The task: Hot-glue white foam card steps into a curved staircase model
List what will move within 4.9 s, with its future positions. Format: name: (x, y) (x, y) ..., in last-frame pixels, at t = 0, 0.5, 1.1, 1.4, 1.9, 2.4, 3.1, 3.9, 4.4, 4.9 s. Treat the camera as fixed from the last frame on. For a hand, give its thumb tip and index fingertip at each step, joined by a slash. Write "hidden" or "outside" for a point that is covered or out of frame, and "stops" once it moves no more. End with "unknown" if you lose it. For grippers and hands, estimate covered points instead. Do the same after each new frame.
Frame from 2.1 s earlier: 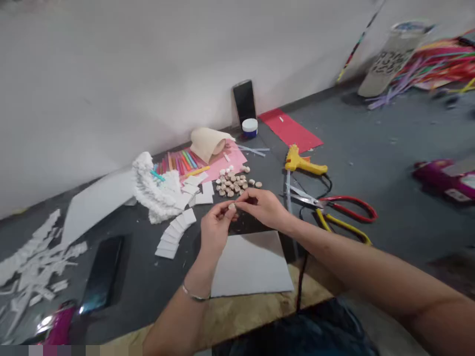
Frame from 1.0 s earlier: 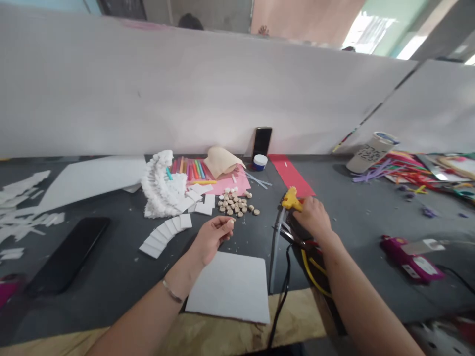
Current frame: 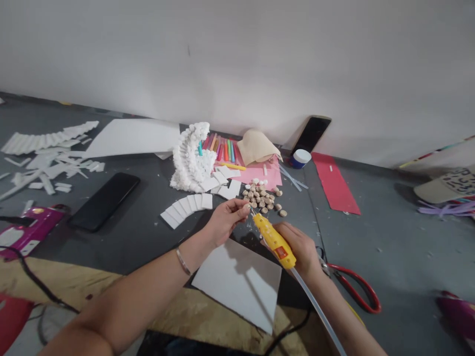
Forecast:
yellow hot glue gun: (275, 243) (276, 242) (275, 240) (274, 240) (277, 239) (296, 230) (317, 219) (329, 223) stops
small beige paper-wrapped pebble: (247, 206) (248, 207) (247, 207) (248, 206) (248, 206) (248, 204) (252, 207) (265, 218) stops
left hand: (253, 209)/(249, 207) (254, 209)/(251, 208) (253, 209)/(249, 208) (252, 209)/(248, 207) (253, 208)/(249, 206) (253, 206)/(248, 205) (254, 209)/(254, 206) (265, 222)/(264, 217) stops
right hand: (270, 238)/(271, 240) (267, 237)/(277, 245) (270, 237)/(275, 243) (271, 236)/(276, 244) (269, 236)/(277, 243) (288, 230)/(293, 231) (322, 222)/(316, 204) (271, 220)/(268, 222) (272, 223)/(265, 222) (271, 224)/(265, 223)

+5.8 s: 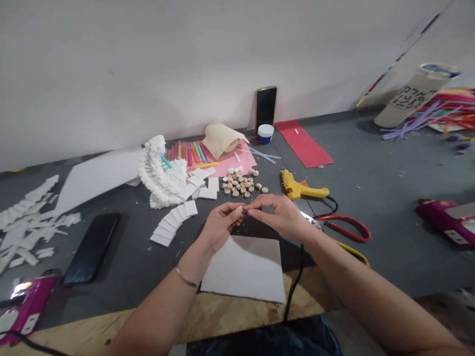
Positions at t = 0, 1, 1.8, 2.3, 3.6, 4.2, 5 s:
small beige paper-wrapped pebble: (243, 210) (244, 210) (244, 210) (240, 207) (227, 206) (226, 208) (224, 204)
left hand: (244, 210)/(243, 207) (244, 210)/(243, 207) (245, 210)/(244, 207) (244, 209)/(243, 207) (226, 212)/(230, 215) (225, 212)/(226, 213) (223, 205)/(227, 203)
right hand: (250, 211)/(245, 212) (251, 211)/(246, 211) (250, 211)/(245, 212) (254, 201)/(252, 205) (248, 248)/(247, 253) stops

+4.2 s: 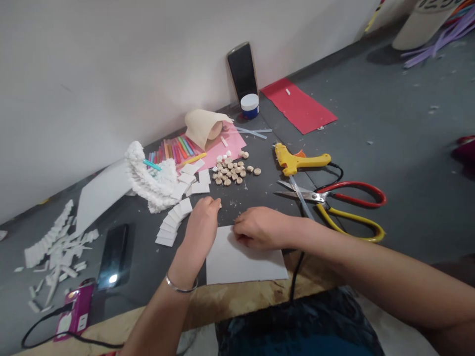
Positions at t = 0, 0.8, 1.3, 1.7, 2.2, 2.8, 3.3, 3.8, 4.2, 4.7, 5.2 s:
small beige paper-wrapped pebble: (219, 201) (214, 199) (220, 203) (218, 203) (219, 204) (220, 204) (219, 203) (217, 202) (212, 197) (220, 211) (231, 207)
left hand: (218, 205)/(221, 206) (212, 200)/(217, 196) (218, 205)/(222, 202) (214, 205)/(220, 201) (217, 205)/(221, 203) (217, 209)/(221, 203) (218, 207)/(221, 200) (217, 204)/(221, 200) (212, 199)/(212, 192) (216, 211)/(224, 208) (210, 210)/(224, 211)
right hand: (244, 237)/(246, 241) (242, 237)/(244, 240) (242, 237)/(245, 240) (243, 237)/(244, 240) (241, 236)/(245, 241) (240, 237)/(245, 240) (240, 237)/(246, 240) (239, 236)/(245, 239) (239, 236)/(244, 240) (229, 215)/(227, 205) (230, 209)/(233, 208)

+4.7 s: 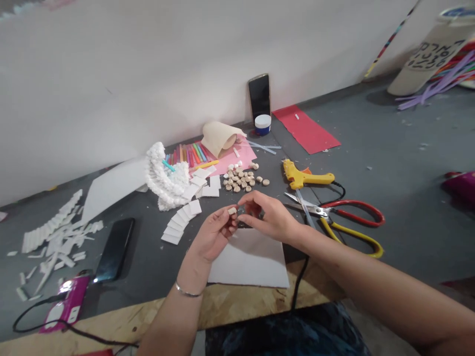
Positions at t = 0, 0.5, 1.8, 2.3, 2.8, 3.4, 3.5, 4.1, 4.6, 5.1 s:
small beige paper-wrapped pebble: (232, 211) (242, 209) hidden hidden hidden hidden hidden hidden hidden hidden
left hand: (230, 210)/(236, 209) (224, 208)/(235, 212) (225, 217)/(233, 218) (225, 218)/(233, 219) (226, 219)/(234, 219) (226, 218)/(234, 219) (226, 218)/(235, 220) (225, 219)/(234, 220) (192, 203)/(197, 215) (198, 183)/(201, 186)

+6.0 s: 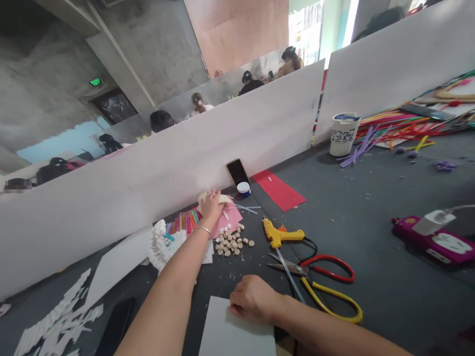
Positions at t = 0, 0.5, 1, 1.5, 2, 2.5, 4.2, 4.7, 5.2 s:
large beige tissue sheet: (209, 199) (199, 213) (189, 228) (190, 223) (184, 251) (182, 276) (173, 297) (189, 307) (211, 321)
beige tissue roll: (216, 207) (216, 207) (206, 206) (207, 204) (206, 204) (215, 205) stops
right hand: (232, 310)/(240, 310) (232, 314)/(232, 315) (198, 209)/(199, 199) (203, 210)/(202, 201) (207, 210)/(203, 201) (170, 263)/(171, 256) outside unknown

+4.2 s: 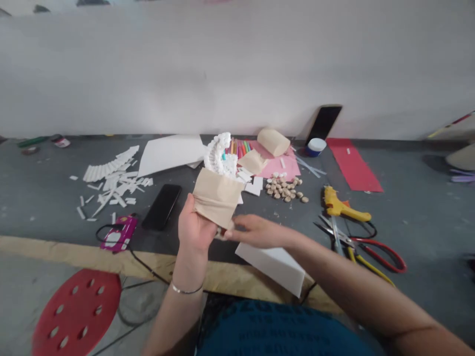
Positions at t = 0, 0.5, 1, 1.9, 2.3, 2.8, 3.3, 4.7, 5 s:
large beige tissue sheet: (218, 197) (238, 213) (264, 233) (289, 242) (282, 260) (283, 253) (282, 249) stops

